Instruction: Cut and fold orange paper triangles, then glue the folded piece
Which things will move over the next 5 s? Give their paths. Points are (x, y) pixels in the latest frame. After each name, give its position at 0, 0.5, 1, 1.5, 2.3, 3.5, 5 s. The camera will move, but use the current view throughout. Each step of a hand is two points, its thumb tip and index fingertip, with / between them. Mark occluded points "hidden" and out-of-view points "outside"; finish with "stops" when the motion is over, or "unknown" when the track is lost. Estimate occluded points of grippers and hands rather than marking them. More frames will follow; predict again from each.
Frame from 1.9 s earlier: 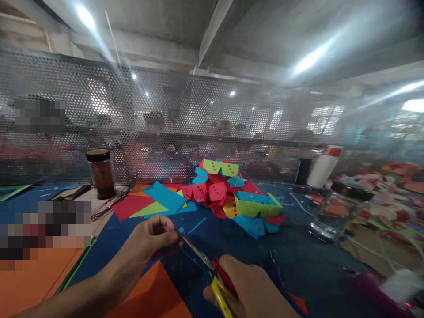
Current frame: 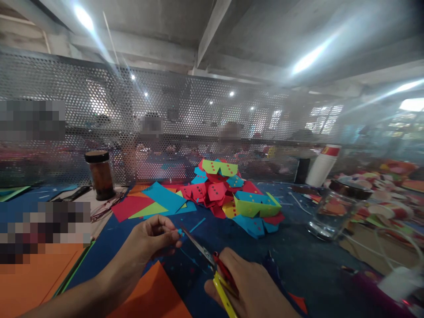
red and yellow handled scissors: (212, 262) (223, 244) (224, 242) (223, 255) (219, 256) (216, 265) (216, 266)
small blue paper strip: (179, 232) (197, 272) (202, 277) (183, 233) (179, 225) (181, 231) (181, 235)
left hand: (183, 233)/(172, 231) (202, 274)/(191, 261) (207, 284)/(198, 284) (185, 236)/(178, 242) (181, 229)/(174, 236) (184, 234)/(176, 241) (186, 237)/(177, 242)
right hand: (210, 282)/(225, 282) (207, 282)/(214, 277) (213, 280)/(218, 275) (214, 269)/(231, 273) (217, 277)/(228, 269) (213, 283)/(228, 283) (212, 283)/(230, 288)

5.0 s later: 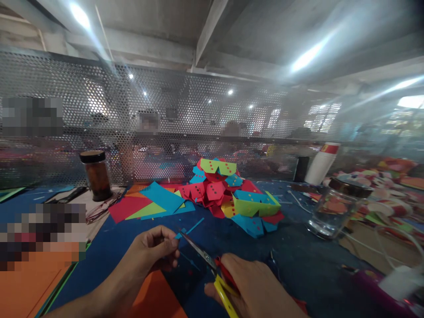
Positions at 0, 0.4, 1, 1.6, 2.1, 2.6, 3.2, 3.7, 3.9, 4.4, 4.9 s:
right hand: (210, 285)/(228, 290) (212, 282)/(225, 282) (211, 286)/(223, 281) (209, 290)/(225, 289) (210, 288)/(225, 287) (210, 290)/(226, 290) (211, 285)/(227, 290) (212, 282)/(225, 279) (211, 280)/(224, 277) (211, 286)/(223, 280) (211, 288)/(224, 282)

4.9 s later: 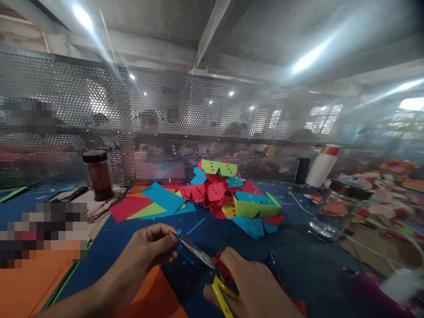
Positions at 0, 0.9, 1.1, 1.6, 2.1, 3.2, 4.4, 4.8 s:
right hand: (211, 289)/(224, 282) (212, 291)/(229, 286) (211, 290)/(228, 285) (211, 285)/(227, 282) (212, 282)/(226, 280) (212, 291)/(228, 286) (214, 275)/(230, 278) (214, 277)/(229, 279)

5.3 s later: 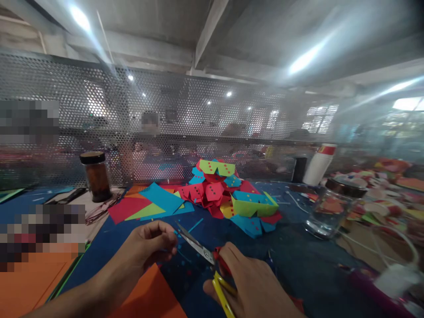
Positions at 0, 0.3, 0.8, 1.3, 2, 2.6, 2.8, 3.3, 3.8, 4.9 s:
red and yellow handled scissors: (214, 261) (213, 264) (211, 268) (210, 271) (210, 271) (212, 264) (212, 264) (211, 266) (210, 270) (210, 271)
right hand: (210, 278)/(223, 273) (211, 279)/(223, 275) (210, 288)/(224, 281) (208, 289)/(223, 286) (209, 284)/(224, 287) (212, 281)/(223, 280) (213, 279)/(222, 274) (209, 286)/(222, 278) (208, 290)/(222, 286) (208, 288)/(222, 288)

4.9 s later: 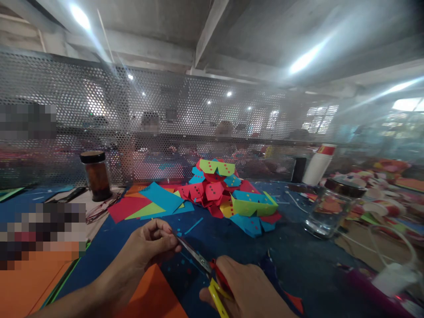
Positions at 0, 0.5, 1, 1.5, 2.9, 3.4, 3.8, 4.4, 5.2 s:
red and yellow handled scissors: (209, 269) (210, 269) (213, 263) (215, 262) hidden (195, 221) outside outside outside
left hand: (180, 238)/(170, 234) (179, 237)/(169, 233) (180, 238)/(172, 233) (179, 244)/(172, 241) outside/(133, 304) outside/(134, 312) outside outside outside
right hand: (208, 287)/(222, 287) (208, 286)/(224, 288) (206, 281)/(227, 284) (209, 278)/(230, 276) unknown

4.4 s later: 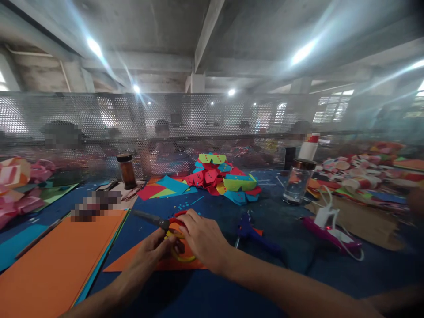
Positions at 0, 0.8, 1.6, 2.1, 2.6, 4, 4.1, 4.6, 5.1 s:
red and yellow handled scissors: (167, 226) (163, 218) (176, 228) (194, 203) (194, 205) (195, 216) (195, 216) (194, 220) (195, 220)
orange paper triangle: (161, 254) (161, 254) (161, 254) (161, 254) (161, 254) (171, 250) stops
left hand: (178, 235)/(180, 245) (167, 229)/(173, 238) (180, 244)/(189, 254) (164, 254)/(160, 223) (163, 256)/(163, 231) (161, 269)/(166, 235) (161, 269)/(165, 237) (166, 268)/(174, 245) (148, 258)/(162, 221)
right hand: (182, 227)/(178, 222) (185, 219)/(183, 219) (171, 223)/(182, 239) (191, 199)/(198, 215) (190, 201)/(198, 217) (192, 210)/(192, 219) (193, 211)/(192, 220) (192, 215)/(191, 223) (193, 216)/(193, 226)

